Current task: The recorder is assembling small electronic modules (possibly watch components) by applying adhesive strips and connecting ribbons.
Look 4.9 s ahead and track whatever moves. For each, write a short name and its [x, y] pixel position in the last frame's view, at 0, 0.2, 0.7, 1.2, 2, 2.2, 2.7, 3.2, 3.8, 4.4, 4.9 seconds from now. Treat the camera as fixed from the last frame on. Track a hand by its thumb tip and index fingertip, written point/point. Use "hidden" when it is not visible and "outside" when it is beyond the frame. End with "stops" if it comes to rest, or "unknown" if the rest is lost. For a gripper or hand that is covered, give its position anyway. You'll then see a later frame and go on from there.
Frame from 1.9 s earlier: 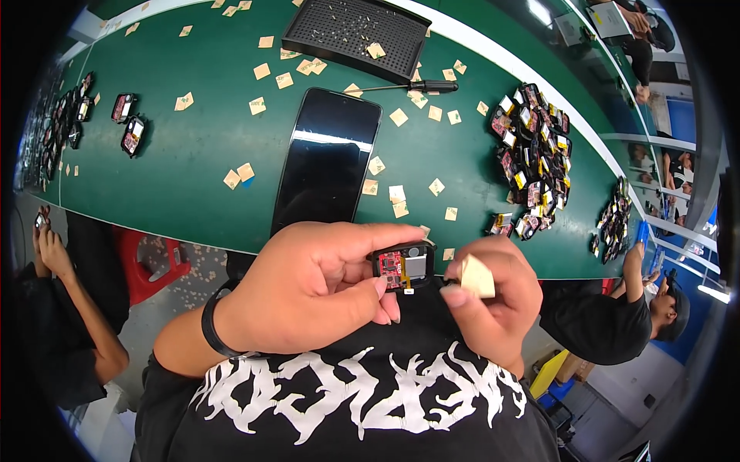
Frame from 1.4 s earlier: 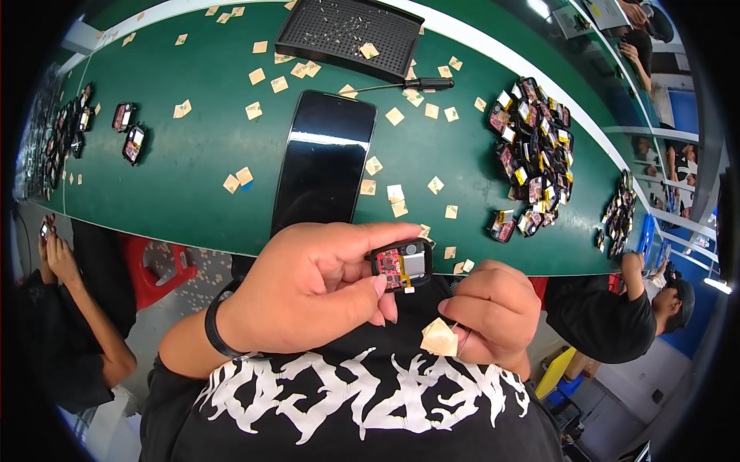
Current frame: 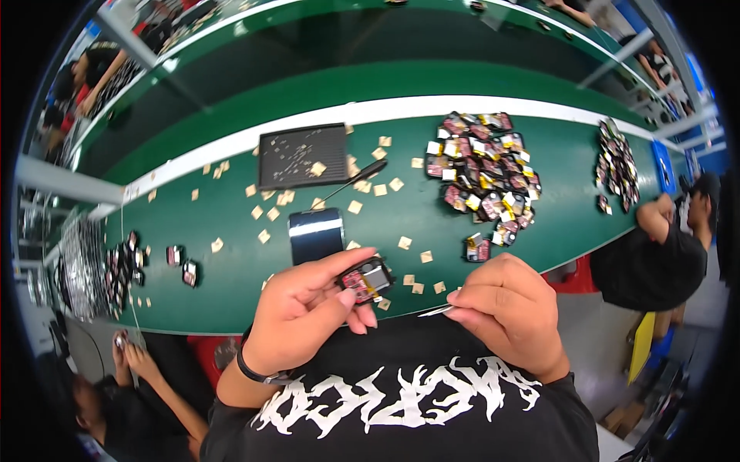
black watch module with red circuit board: [367, 280] [359, 284] [367, 286] [370, 289] [377, 316] [374, 305] [379, 310] [379, 313] [376, 312] [367, 311] [366, 313]
metal tweezers: [442, 308] [414, 308] [402, 309] [407, 315] [399, 339] [414, 344] [408, 330] [401, 336] [407, 342] [400, 337] [386, 333]
left hand: [347, 291]/[365, 248] [345, 302]/[364, 256] [355, 300]/[371, 257] [357, 301]/[374, 261] [359, 322]/[388, 288] [357, 314]/[382, 279] [361, 319]/[387, 282] [358, 311]/[383, 283] [351, 307]/[377, 281] [361, 322]/[371, 292] [342, 327]/[365, 286]
right hand: [452, 314]/[458, 297] [426, 314]/[429, 299] [415, 321]/[410, 307] [414, 325]/[413, 315] [419, 343]/[410, 343] [430, 349]/[427, 341] [425, 339]/[421, 328] [416, 347]/[412, 334] [423, 350]/[420, 343] [421, 345]/[415, 332] [402, 346]/[396, 330]

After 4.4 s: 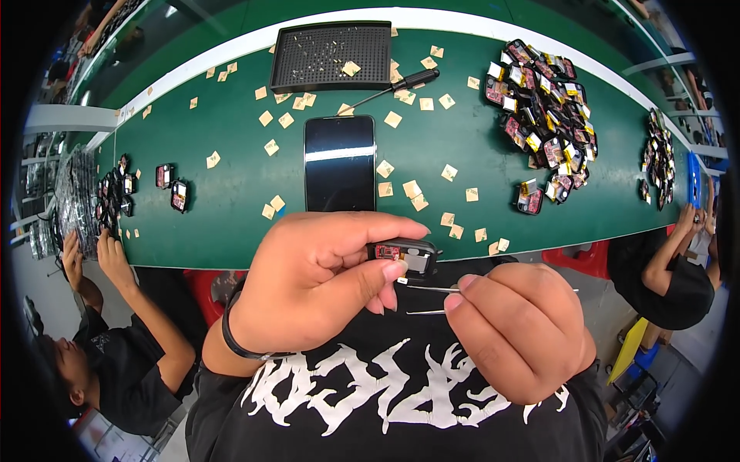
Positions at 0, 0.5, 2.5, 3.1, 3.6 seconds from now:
black watch module with red circuit board: [404, 256] [402, 259] [375, 249] [304, 263] [268, 285]
metal tweezers: [446, 299] [428, 291] [457, 271] [453, 314] [378, 304]
left hand: [394, 271]/[412, 231] [367, 274]/[407, 221] [366, 259]/[386, 226] [297, 289]/[315, 216] [294, 304]/[296, 233]
right hand: [469, 312]/[471, 296] [446, 310]/[447, 290] [487, 291]/[482, 266] [400, 312]/[396, 271] [332, 301]/[332, 255]

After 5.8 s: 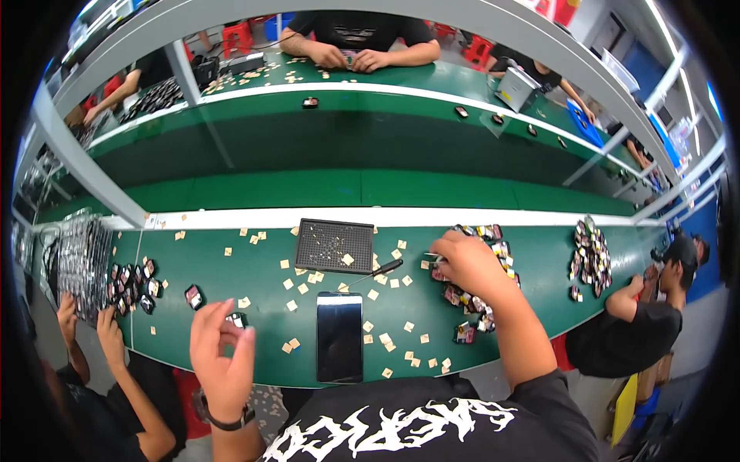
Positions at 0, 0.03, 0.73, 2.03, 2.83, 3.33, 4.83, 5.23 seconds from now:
black watch module with red circuit board: [441, 270] [440, 271] [426, 310] [370, 325] [366, 336] [376, 334] [384, 350] [382, 355]
metal tweezers: [436, 255] [439, 256] [449, 310] [399, 333] [392, 345] [400, 357] [427, 378] [426, 383]
left hand: [239, 330]/[216, 304] [248, 341]/[222, 305] [370, 350]/[331, 281] [370, 335]/[377, 316] [360, 334]/[371, 327] [370, 336]/[383, 327] [382, 352]/[395, 337] [374, 354]/[393, 342]
right hand: [447, 265]/[439, 252] [449, 265]/[442, 253] [442, 313]/[448, 304] [386, 344]/[396, 343] [385, 348]/[391, 346] [407, 345]/[406, 341] [416, 343]/[414, 342] [413, 348]/[411, 348]

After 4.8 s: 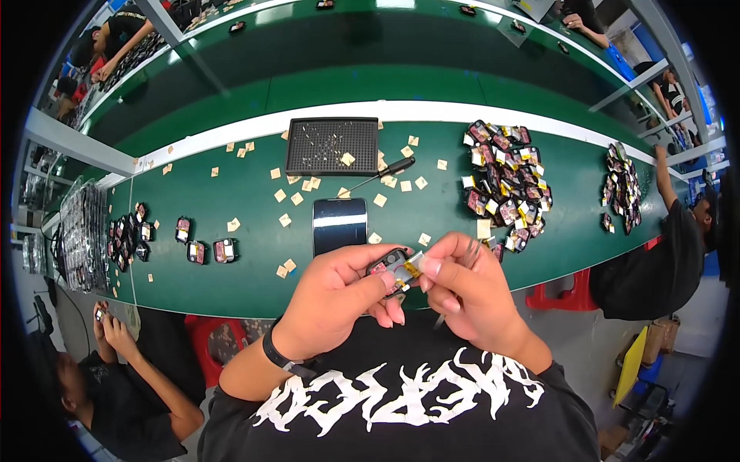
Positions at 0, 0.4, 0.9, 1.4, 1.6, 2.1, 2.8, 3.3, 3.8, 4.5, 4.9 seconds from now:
metal tweezers: [445, 310] [444, 316] [439, 288] [415, 280] [411, 277] [407, 280] [408, 284] [406, 283] [401, 279] [407, 286] [418, 288]
small tan adhesive backing square: hidden hidden [420, 274] [395, 266] [394, 268] [393, 266] [395, 269] [399, 258] hidden hidden [420, 288]
left hand: [388, 273]/[406, 254] [379, 276]/[403, 260] [388, 274]/[402, 252] [388, 276]/[396, 245] [390, 279]/[397, 247] [386, 279]/[395, 249] [389, 280]/[397, 247] [388, 283]/[395, 247] [383, 279]/[390, 245] [382, 280]/[388, 246] [382, 282]/[394, 253]
right hand: [432, 261]/[430, 260] [428, 268]/[425, 268] [423, 310]/[421, 277] [426, 289]/[425, 273] [425, 286]/[421, 272] [422, 289]/[410, 269] [422, 294]/[405, 267] [424, 294]/[407, 268] [420, 303]/[397, 265] [410, 302]/[418, 286] [413, 302]/[422, 287]

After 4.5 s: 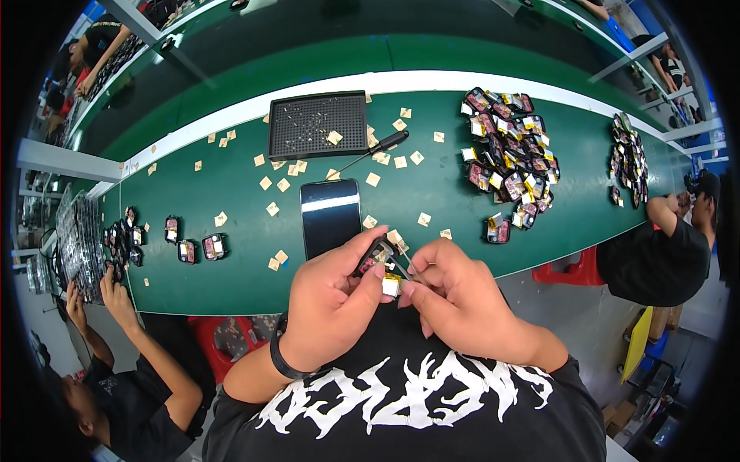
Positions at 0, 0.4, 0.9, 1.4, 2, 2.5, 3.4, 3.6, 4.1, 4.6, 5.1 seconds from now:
black watch module with red circuit board: [377, 258] [377, 261] [376, 259] [379, 269] [384, 275] [395, 276] [275, 248] [240, 252] [212, 307] [205, 322] [216, 308]
black watch module with red circuit board: [497, 230] [497, 230] [497, 230] [497, 230] [497, 230] [497, 230] [497, 230] [497, 230] [503, 237] [487, 242] [461, 243]
metal tweezers: [407, 273] [419, 274] [448, 274] [448, 286] [452, 289] [460, 253] [526, 239] [515, 245] [477, 249] [421, 255] [340, 261]
small tan adhesive backing square: hidden [422, 274] [428, 258] hidden hidden hidden hidden hidden hidden hidden hidden
left hand: [379, 267]/[383, 230] [378, 271]/[391, 237] [370, 271]/[390, 235] [378, 281]/[391, 236] [385, 283]/[404, 241] [392, 285]/[408, 245] [277, 250]/[286, 229] [250, 254]/[247, 230] [257, 305]/[253, 247] [265, 317]/[259, 258] [279, 306]/[245, 248]
right hand: [411, 290]/[419, 271] [414, 290]/[423, 273] [428, 289]/[434, 263] [417, 293]/[416, 275] [421, 290]/[421, 274] [412, 274]/[426, 247] [508, 249]/[519, 233] [498, 258]/[510, 229] [504, 249]/[513, 217] [483, 252]/[492, 221] [301, 289]/[297, 282]

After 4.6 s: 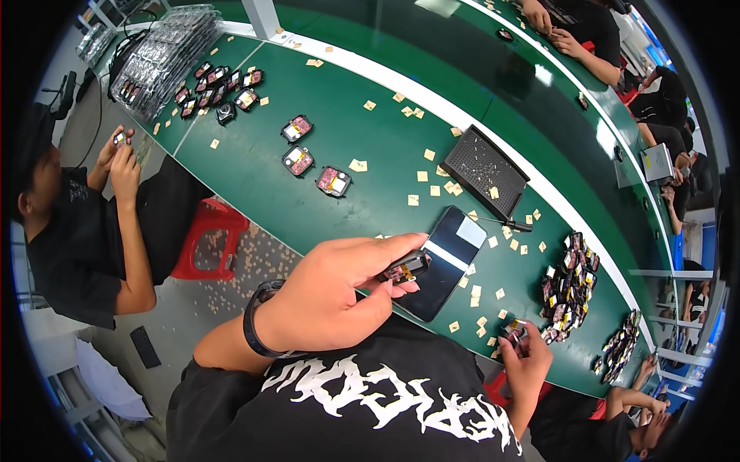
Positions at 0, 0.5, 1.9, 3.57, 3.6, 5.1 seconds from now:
black watch module with red circuit board: [405, 268] [438, 267] [381, 241] [336, 200] stops
black watch module with red circuit board: [516, 336] [507, 325] [507, 325] [482, 301] [482, 300] [480, 308]
metal tweezers: [502, 317] [475, 287] [432, 262] [513, 343] [511, 347] [504, 325]
left hand: [374, 285]/[420, 238] [407, 287]/[439, 228] [368, 263]/[388, 218] [495, 307]/[510, 284] [494, 308]/[509, 286] [482, 313]/[492, 303]
right hand: [504, 342]/[524, 324] [430, 287]/[419, 276] [396, 280]/[392, 277] [515, 342]/[511, 331] [513, 342]/[509, 333] [493, 335]/[497, 336]

